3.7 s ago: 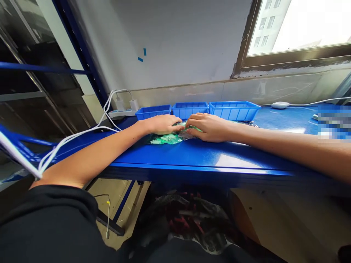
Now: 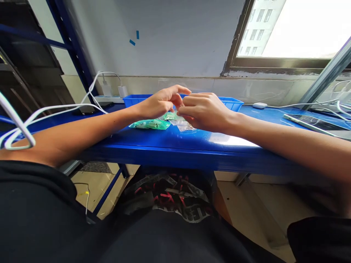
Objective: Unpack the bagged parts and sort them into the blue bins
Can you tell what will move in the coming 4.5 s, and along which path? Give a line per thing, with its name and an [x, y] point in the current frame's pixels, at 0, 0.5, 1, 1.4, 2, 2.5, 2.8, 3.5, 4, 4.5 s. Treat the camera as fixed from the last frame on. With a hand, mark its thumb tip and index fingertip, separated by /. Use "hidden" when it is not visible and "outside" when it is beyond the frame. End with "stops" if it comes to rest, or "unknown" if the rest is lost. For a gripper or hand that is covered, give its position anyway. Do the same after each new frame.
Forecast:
small clear plastic bag: hidden hidden [186, 97] [186, 83] [181, 101] [185, 96] [184, 103] [178, 97] [143, 70] [145, 97]
left hand: [176, 106]/[190, 95] [181, 95]/[187, 89] [189, 100]/[194, 94] [193, 111]/[192, 109] [184, 99]/[177, 109] [189, 105]/[184, 103] [191, 108]/[184, 103] [188, 102]/[185, 95] [151, 67]/[143, 71] [143, 95]/[145, 99]
right hand: [184, 112]/[178, 116] [176, 112]/[174, 109] [181, 94]/[184, 105] [189, 94]/[188, 96] [182, 111]/[179, 114] [182, 87]/[181, 112] [179, 103]/[183, 113] [186, 102]/[182, 103] [183, 109]/[178, 89] [180, 116]/[174, 97]

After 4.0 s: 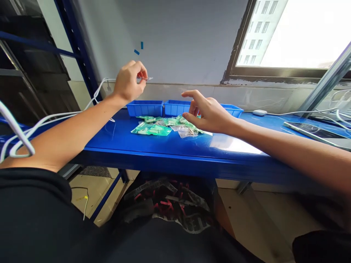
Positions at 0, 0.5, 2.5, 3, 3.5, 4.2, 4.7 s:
small clear plastic bag: [147, 79] [148, 103] [141, 100] [150, 90] [241, 81] hidden hidden
left hand: [155, 76]/[147, 80] [146, 102]/[147, 105] unknown
right hand: [185, 116]/[180, 98] [181, 123]/[176, 104] [144, 110]/[142, 108] [151, 92]/[151, 92] [224, 99]/[222, 101] [199, 118]/[195, 118] [198, 121]/[194, 123]

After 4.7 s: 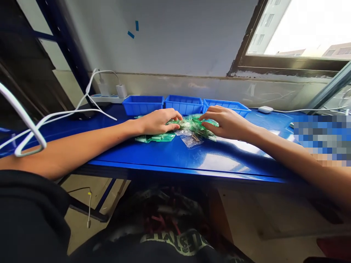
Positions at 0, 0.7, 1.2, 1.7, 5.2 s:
right hand: [202, 123]/[197, 124] [206, 125]/[204, 128] [207, 124]/[207, 128] [204, 129]/[204, 132] [196, 138]/[193, 139]

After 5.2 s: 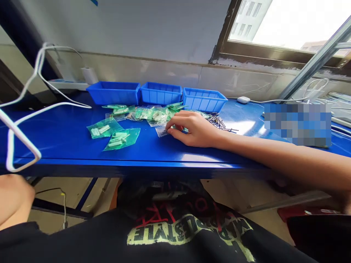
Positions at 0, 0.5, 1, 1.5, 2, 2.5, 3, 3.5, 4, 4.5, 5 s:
small clear bag of metal parts: hidden hidden hidden hidden hidden hidden hidden hidden hidden [151, 109] [174, 89]

